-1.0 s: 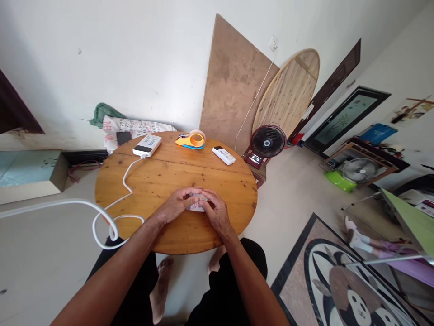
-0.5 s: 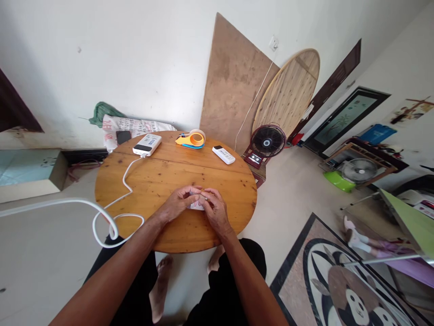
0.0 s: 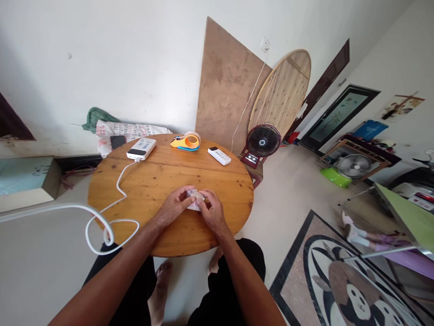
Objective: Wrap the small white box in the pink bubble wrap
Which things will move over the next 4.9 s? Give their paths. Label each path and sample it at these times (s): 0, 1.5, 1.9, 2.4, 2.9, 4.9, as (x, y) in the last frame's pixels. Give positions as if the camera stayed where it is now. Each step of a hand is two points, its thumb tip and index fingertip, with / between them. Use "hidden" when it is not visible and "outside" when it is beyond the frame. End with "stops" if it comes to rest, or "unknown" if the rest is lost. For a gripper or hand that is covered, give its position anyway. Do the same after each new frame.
left hand: (197, 198)/(196, 189) (197, 200)/(199, 195) (194, 198)/(196, 194) (193, 193)/(197, 189) (191, 191)/(192, 182) (192, 197)/(198, 192)
right hand: (199, 201)/(198, 193) (204, 187)/(200, 190) (198, 199)/(193, 196) (199, 205)/(196, 193) (199, 200)/(194, 194) unknown

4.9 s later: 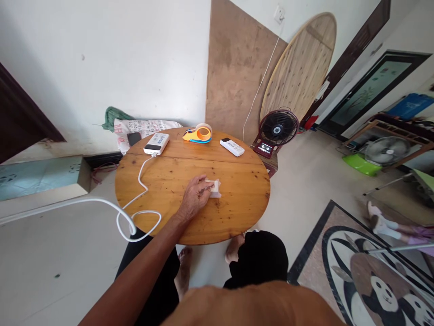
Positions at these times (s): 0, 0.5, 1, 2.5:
left hand: (207, 189)/(213, 184) (207, 190)/(212, 186) (208, 189)/(213, 186) (194, 180)/(196, 180)

